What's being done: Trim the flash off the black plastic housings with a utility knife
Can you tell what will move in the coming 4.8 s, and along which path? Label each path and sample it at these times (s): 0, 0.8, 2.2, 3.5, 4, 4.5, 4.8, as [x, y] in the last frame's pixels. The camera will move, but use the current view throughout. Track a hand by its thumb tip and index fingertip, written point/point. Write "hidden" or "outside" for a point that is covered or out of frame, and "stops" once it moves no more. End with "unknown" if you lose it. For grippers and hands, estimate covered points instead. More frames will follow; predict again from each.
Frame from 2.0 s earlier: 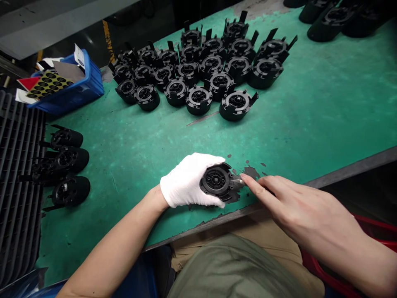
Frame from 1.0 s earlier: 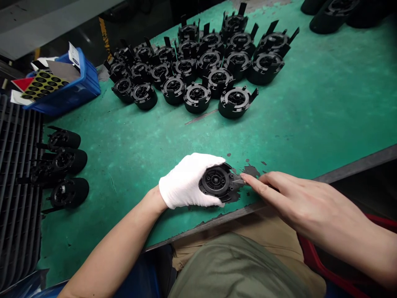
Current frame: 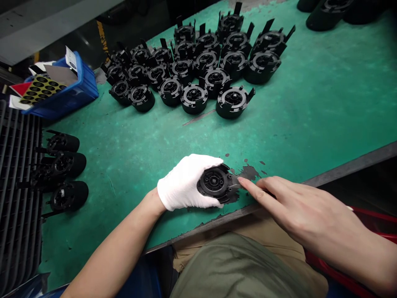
metal utility knife: [240, 185] [240, 187] [240, 189] [253, 182] [261, 172] [256, 188] [264, 178]
round black plastic housing: [215, 180] [214, 182] [217, 189] [218, 179] [219, 177] [220, 174] [224, 179]
left hand: [225, 213]/[224, 163] [224, 213]/[224, 165] [224, 223]/[230, 162] [227, 213]/[223, 160] [226, 209]/[223, 157] [228, 215]/[224, 162] [225, 210]/[215, 168]
right hand: [276, 199]/[242, 176] [270, 200]/[239, 183] [261, 208]/[242, 179] [265, 188]/[244, 177] [259, 179]/[244, 173] [241, 188]/[235, 180] [251, 178]/[242, 167]

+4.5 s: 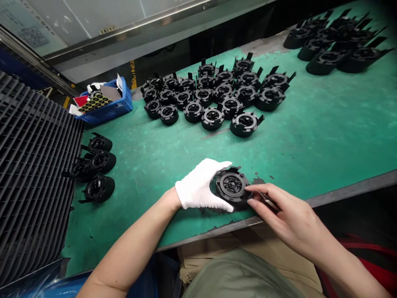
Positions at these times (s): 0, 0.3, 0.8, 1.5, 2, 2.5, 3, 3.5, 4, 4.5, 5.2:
metal utility knife: [265, 199] [273, 191] [264, 191] [258, 195] [266, 186] [258, 187] [251, 189] [252, 191] [250, 193] [249, 195] [248, 195]
round black plastic housing: [233, 185] [235, 190] [234, 190] [233, 188] [234, 188] [233, 192] [234, 193] [234, 193] [229, 194] stops
left hand: [239, 222]/[236, 175] [237, 218]/[227, 179] [233, 199]/[228, 175] [240, 217]/[237, 174] [237, 221]/[237, 169] [239, 224]/[239, 176] [240, 225]/[238, 178] [241, 224]/[239, 172] [236, 239]/[239, 174] [238, 233]/[238, 179] [240, 233]/[239, 182]
right hand: [252, 198]/[246, 191] [261, 191]/[252, 180] [264, 194]/[251, 183] [256, 199]/[248, 194] [261, 190]/[251, 173] [266, 195]/[252, 184] [271, 198]/[247, 188] [267, 196]/[251, 190] unknown

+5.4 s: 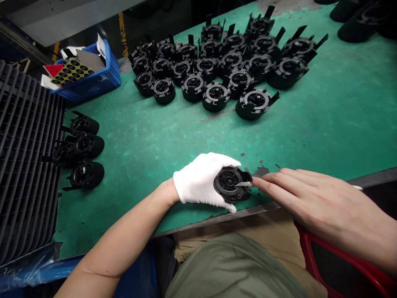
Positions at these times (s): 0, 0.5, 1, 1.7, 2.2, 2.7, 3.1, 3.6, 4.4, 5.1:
metal utility knife: [250, 184] [258, 188] [260, 178] [243, 178] [241, 178] [248, 212] [255, 178] [249, 187] stops
round black plastic housing: [230, 182] [230, 181] [227, 174] [231, 179] [231, 179] [231, 181] stops
left hand: [239, 221]/[242, 170] [237, 221]/[240, 169] [235, 203]/[234, 155] [221, 193]/[245, 157] [218, 193]/[246, 159] [220, 197]/[242, 171] [245, 217]/[236, 177] [238, 212]/[244, 167] [239, 210]/[245, 169] [242, 209]/[244, 170]
right hand: [286, 191]/[248, 185] [272, 196]/[258, 187] [270, 189]/[262, 178] [275, 180]/[243, 175] [268, 177]/[237, 179] [268, 215]/[250, 204] [266, 189]/[254, 175] [280, 207]/[251, 186] [297, 218]/[251, 186] [299, 215]/[251, 181]

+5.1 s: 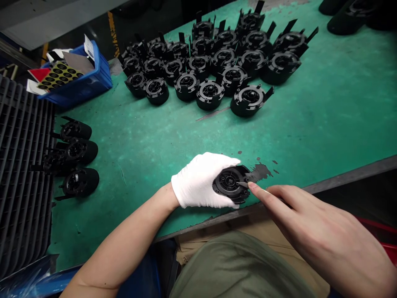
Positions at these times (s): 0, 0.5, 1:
right hand: [299, 211]/[249, 179] [297, 208]/[251, 186] [301, 201]/[251, 180]

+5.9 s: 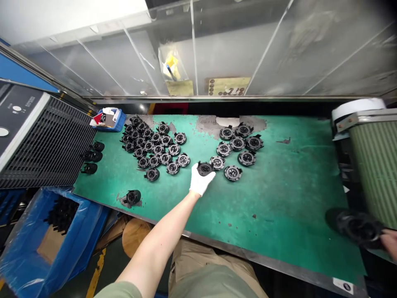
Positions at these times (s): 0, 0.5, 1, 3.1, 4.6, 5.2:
metal utility knife: hidden hidden [230, 210] outside [261, 254] [258, 256]
round black plastic housing: [205, 169] [210, 150] stops
round black plastic housing: hidden hidden [204, 211] [187, 147] stops
round black plastic housing: hidden hidden hidden outside [223, 240] [223, 243]
left hand: [213, 168]/[202, 162] [213, 148]/[206, 146] [197, 196]/[208, 196] unknown

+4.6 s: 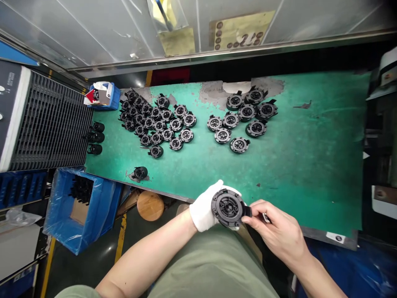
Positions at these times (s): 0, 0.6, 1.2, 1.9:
metal utility knife: [265, 218] [263, 219] [295, 145] hidden
round black plastic housing: [228, 207] [228, 209] [276, 141] [267, 132]
left hand: [223, 180]/[238, 195] [225, 181]/[238, 198] [214, 167]/[205, 163] [215, 128]/[203, 120]
right hand: [243, 214]/[254, 221] [240, 216]/[251, 224] [276, 142]/[284, 139] unknown

